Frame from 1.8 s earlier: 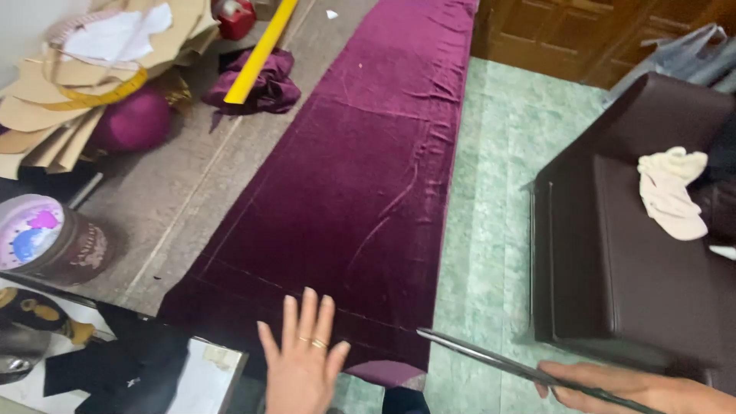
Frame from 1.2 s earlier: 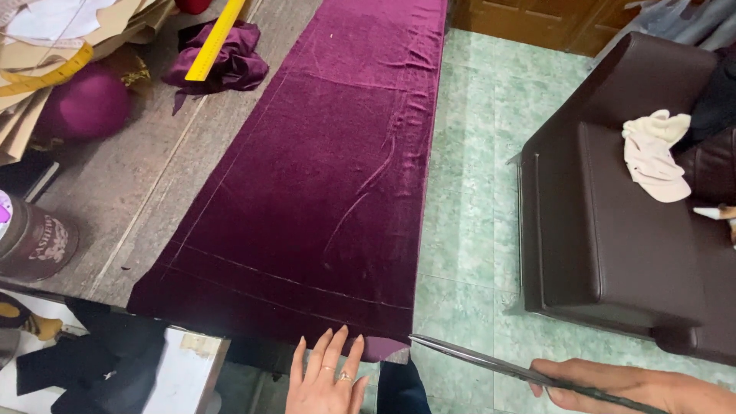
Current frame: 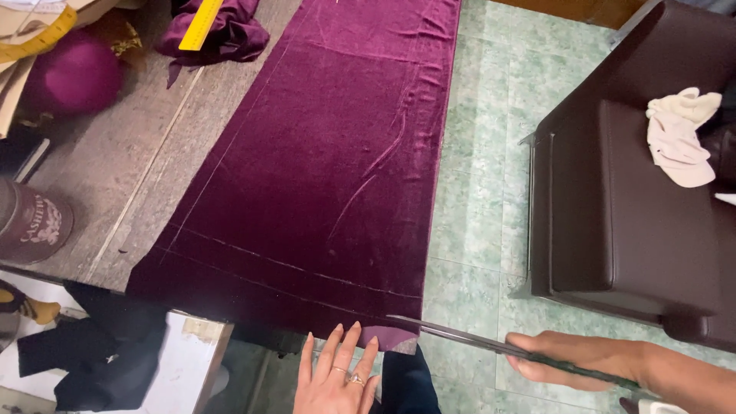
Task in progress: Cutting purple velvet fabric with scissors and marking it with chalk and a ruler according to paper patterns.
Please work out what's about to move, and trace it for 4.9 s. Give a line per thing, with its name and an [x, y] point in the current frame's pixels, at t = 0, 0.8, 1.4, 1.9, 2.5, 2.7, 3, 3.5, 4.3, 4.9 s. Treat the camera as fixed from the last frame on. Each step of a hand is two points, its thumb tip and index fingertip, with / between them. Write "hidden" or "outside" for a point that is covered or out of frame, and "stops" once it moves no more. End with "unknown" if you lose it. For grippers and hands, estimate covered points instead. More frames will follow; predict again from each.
green-handled tailor's scissors: [506, 350] [504, 345] [477, 346] [474, 344] [458, 340] [445, 337] [444, 336] [422, 333] [400, 321] [399, 330]
left hand: [382, 375]/[376, 335] [379, 375]/[374, 341] [378, 377]/[374, 339] [378, 377]/[374, 341] [305, 349]/[295, 320] [305, 349]/[295, 321] [304, 350]/[296, 321] [286, 344]/[282, 331] [275, 340]/[279, 339] [213, 295]/[186, 267]
right hand: [511, 367]/[532, 377] [502, 362]/[532, 359] [476, 363]/[507, 365] [470, 360]/[506, 364] [455, 358]/[479, 367] [439, 355]/[452, 353] [437, 353]/[468, 358] [410, 348]/[417, 333] [376, 330]/[403, 306] [376, 343]/[400, 315]

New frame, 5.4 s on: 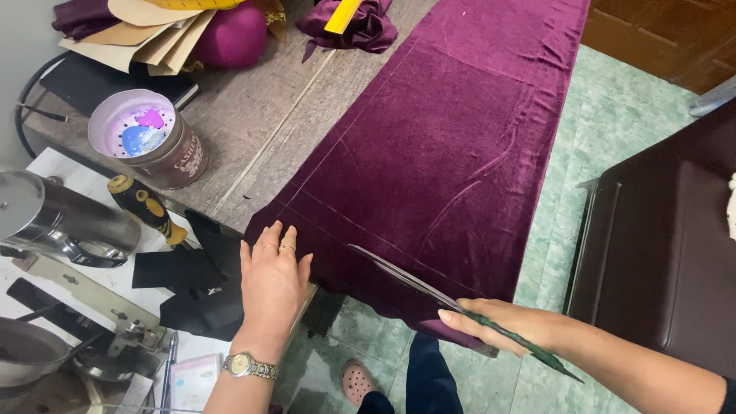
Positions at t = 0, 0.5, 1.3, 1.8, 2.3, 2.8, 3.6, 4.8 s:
green-handled tailor's scissors: [462, 310] [465, 310] [434, 295] [397, 278] [378, 261] [371, 255] [346, 238] hidden
purple velvet offcut strip: [351, 278] [346, 278] [329, 268] [324, 266] [319, 257] [320, 257] [317, 250] outside
left hand: [308, 255]/[291, 229] [309, 255]/[289, 228] [309, 256]/[282, 225] [310, 255]/[284, 224] [310, 250]/[286, 222] [311, 249]/[288, 223] [313, 248]/[289, 224] outside
right hand: [444, 314]/[448, 304] [446, 311]/[459, 302] [414, 298]/[430, 307] [383, 285]/[420, 299] [366, 268]/[400, 290] [363, 264]/[399, 282] [338, 249]/[370, 275] unknown

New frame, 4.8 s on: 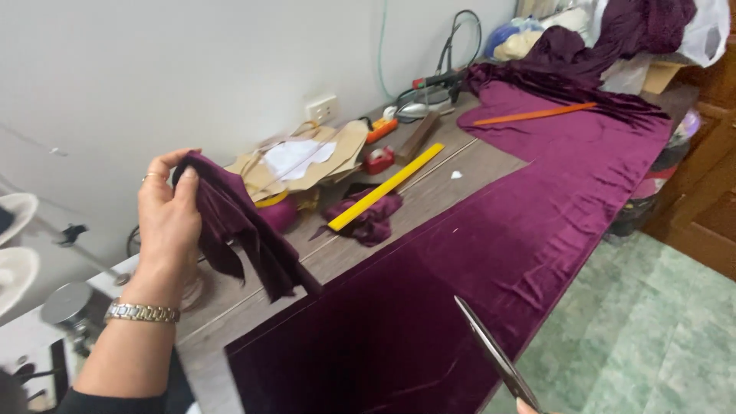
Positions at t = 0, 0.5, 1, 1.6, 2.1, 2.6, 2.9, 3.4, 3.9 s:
green-handled tailor's scissors: hidden hidden hidden [494, 163] [452, 156] [425, 165] [403, 190] [374, 218] [335, 240]
purple velvet offcut strip: [236, 224] [288, 211] [307, 244] [336, 242] hidden hidden hidden hidden hidden
crumpled purple velvet scrap: [363, 214] [363, 214] [363, 214] [363, 214] [370, 219] [351, 210] [310, 252] outside outside
yellow ruler: [386, 186] [386, 186] [386, 186] [386, 186] [387, 190] [404, 187] stops
left hand: [192, 175]/[193, 155] [254, 183]/[260, 169] [334, 247]/[305, 239] [348, 243]/[330, 236] [383, 212]/[340, 215] [347, 207]/[337, 209] [306, 247]/[293, 253] outside unknown

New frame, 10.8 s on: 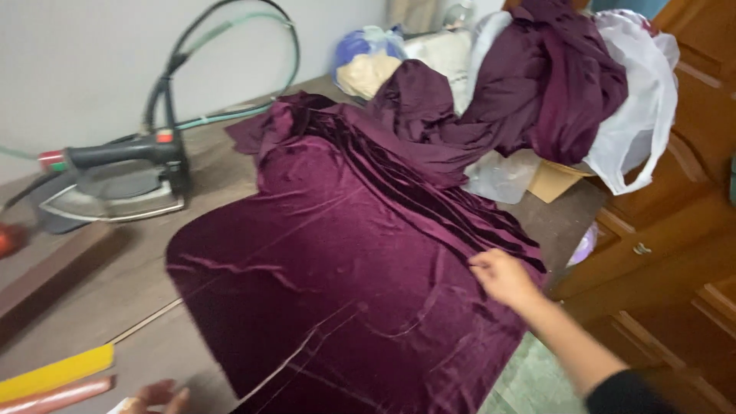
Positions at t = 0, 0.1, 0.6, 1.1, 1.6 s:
large purple velvet remnant: [339, 236] [337, 235] [346, 235] [368, 203] [394, 169]
left hand: [182, 389]/[170, 383] [179, 371]/[158, 371] [220, 346]/[200, 368] [256, 204]/[252, 213] [341, 250]/[315, 232]
right hand: [473, 268]/[468, 262] [510, 278]/[500, 272] [518, 293]/[512, 292] [505, 210]/[496, 200] [499, 217]/[489, 209]

